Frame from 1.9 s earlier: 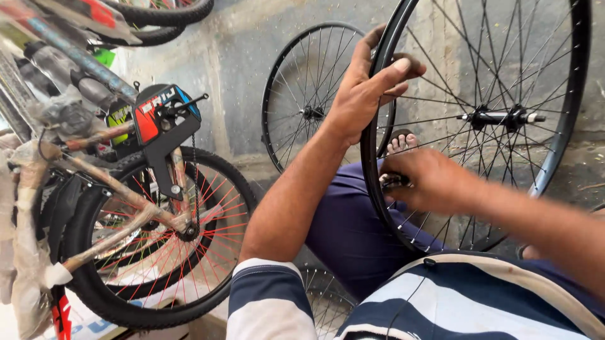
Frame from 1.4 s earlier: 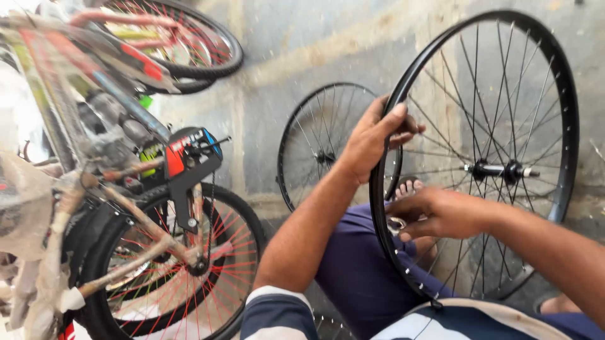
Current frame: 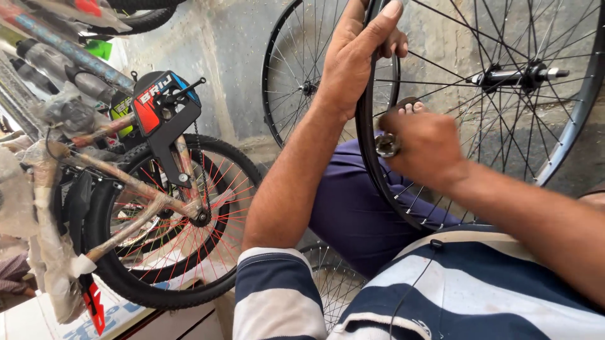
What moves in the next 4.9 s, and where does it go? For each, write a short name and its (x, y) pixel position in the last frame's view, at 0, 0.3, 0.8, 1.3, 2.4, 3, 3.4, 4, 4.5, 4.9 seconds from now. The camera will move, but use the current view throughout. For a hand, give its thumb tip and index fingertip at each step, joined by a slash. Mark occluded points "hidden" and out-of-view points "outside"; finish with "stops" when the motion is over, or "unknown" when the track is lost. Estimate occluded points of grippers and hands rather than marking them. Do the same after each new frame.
small round metal spoke wrench: (386, 145) (388, 141) (389, 138) hidden (392, 140) (390, 144) (394, 150) (386, 141) (400, 135) (376, 125)
left hand: (390, 11)/outside (389, 10)/outside (383, 2)/outside (379, 6)/outside (405, 9)/outside (406, 21)/outside (403, 25)/outside (401, 8)/outside (373, 3)/outside outside/(389, 1)
right hand: (379, 136)/(381, 121) (380, 160)/(375, 134) (384, 141)/(386, 118) (382, 146)/(381, 134) (393, 156)/(380, 133) (396, 149)/(380, 130) (400, 167)/(399, 146) (384, 154)/(381, 127) (410, 157)/(403, 140) (381, 128)/(373, 116)

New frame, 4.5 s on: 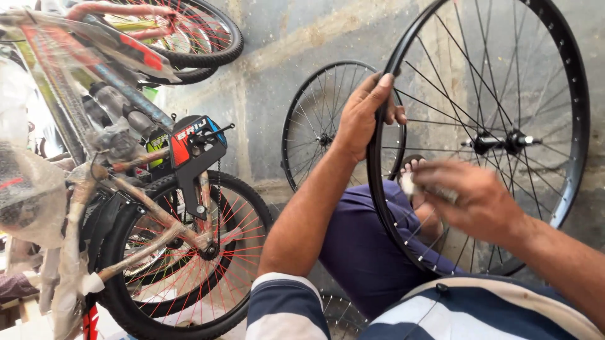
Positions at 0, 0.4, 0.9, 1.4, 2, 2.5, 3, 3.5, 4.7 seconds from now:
small round metal spoke wrench: (408, 183) (387, 174) (397, 175) (397, 182) (399, 188) (399, 181) (399, 185) (396, 182) (397, 190)
left hand: (387, 78)/(401, 75) (363, 72)/(400, 77) (373, 76)/(396, 90) (412, 92)/(414, 74) (408, 94)/(410, 82) (408, 88)/(410, 71) (406, 93)/(407, 76) (404, 90)/(404, 71) (409, 89)/(407, 72)
right hand: (418, 203)/(411, 187) (392, 176)/(385, 167) (385, 183)/(394, 164) (396, 181)/(397, 172) (389, 201)/(382, 179) (415, 192)/(407, 173) (402, 203)/(398, 183) (395, 192)/(389, 169) (397, 189)/(396, 174)

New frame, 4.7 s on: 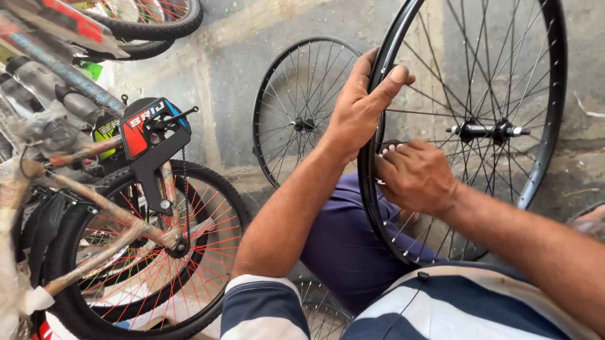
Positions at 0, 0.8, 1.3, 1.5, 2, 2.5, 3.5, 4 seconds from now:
black spoked bicycle wheel: (480, 131) (478, 133) (483, 133) (500, 135) (475, 137) (471, 136) (475, 137) (464, 142)
small round metal spoke wrench: (380, 179) (383, 174) (384, 178) (394, 175) (399, 157) (352, 157) (365, 165) (363, 172)
left hand: (398, 72)/(393, 51) (397, 78)/(393, 53) (402, 74)/(398, 61) (393, 151)/(386, 111) (347, 125)/(332, 105) (340, 103)/(332, 127) (364, 109)/(350, 108) (362, 113)/(347, 113)
right hand: (380, 178)/(379, 162) (389, 194)/(383, 175) (383, 191)/(377, 158) (396, 186)/(391, 155) (395, 171)/(402, 148) (359, 157)/(350, 146) (358, 185)/(342, 159) (365, 171)/(367, 156)

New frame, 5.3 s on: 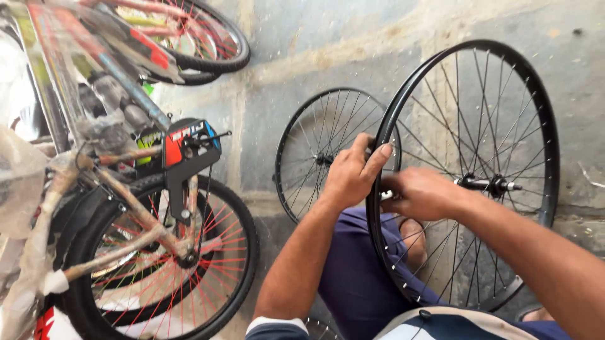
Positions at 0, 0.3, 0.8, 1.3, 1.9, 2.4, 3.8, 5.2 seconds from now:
black spoked bicycle wheel: (480, 185) (478, 184) (484, 187) (477, 185) (473, 181) (472, 181) (467, 184) (467, 183)
small round metal spoke wrench: (387, 195) (380, 198) (389, 194) (397, 188) (384, 191) (374, 193) (377, 204) (378, 199)
left hand: (387, 149)/(376, 146) (382, 147)/(372, 146) (388, 216)/(366, 179) (374, 151)/(364, 128) (367, 140)/(359, 135) (370, 141)/(361, 132) (375, 149)/(363, 141) (379, 146)/(368, 137)
right hand: (387, 214)/(386, 200) (386, 200)/(382, 187) (389, 203)/(386, 189) (398, 199)/(399, 184) (373, 203)/(377, 195) (369, 195)/(370, 179) (368, 205)/(373, 190) (377, 216)/(367, 198)

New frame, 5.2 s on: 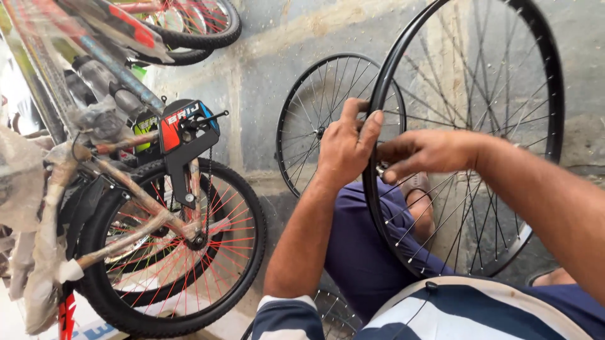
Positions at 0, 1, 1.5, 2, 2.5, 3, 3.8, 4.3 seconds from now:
small round metal spoke wrench: (382, 170) (367, 165) (376, 169) (379, 177) (381, 175) (382, 173) (384, 174) hidden
left hand: (381, 112)/(369, 104) (356, 107)/(351, 97) (369, 112)/(357, 102) (374, 111)/(361, 104) (378, 114)/(366, 106) stops
right hand: (382, 187)/(370, 170) (372, 161)/(362, 148) (381, 180)/(372, 159) (390, 193)/(391, 176) (380, 185)/(380, 165) (388, 181)/(370, 164) (381, 185)/(375, 167) (382, 183)/(385, 170)

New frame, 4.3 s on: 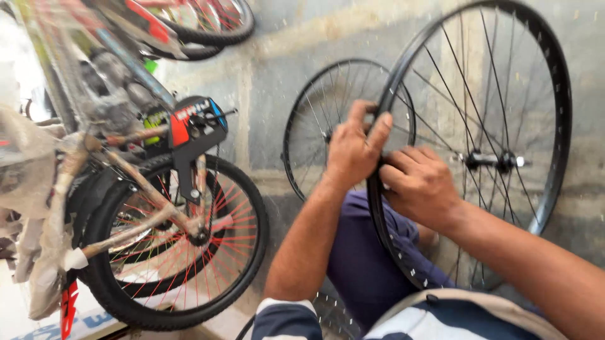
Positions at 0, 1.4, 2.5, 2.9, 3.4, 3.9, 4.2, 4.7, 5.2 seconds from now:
black spoked bicycle wheel: (486, 161) (480, 160) (476, 157) (470, 162) (476, 159) stops
small round metal spoke wrench: hidden (376, 191) (380, 193) (390, 199) (384, 196) (387, 195) (390, 198) (396, 207) (397, 201)
left hand: (389, 119)/(375, 111) (371, 116)/(364, 98) (371, 113)/(371, 94) (378, 118)/(372, 104) (378, 114)/(370, 101) (382, 116)/(375, 102) (388, 115)/(380, 101) (395, 124)/(392, 123) (390, 112)/(380, 101)
right hand: (387, 192)/(391, 179) (379, 202)/(372, 183) (385, 188)/(376, 174) (390, 221)/(385, 196) (386, 194)/(374, 187) (398, 214)/(393, 197) (378, 219)/(373, 196) (395, 202)/(397, 186) (398, 205)/(400, 199)

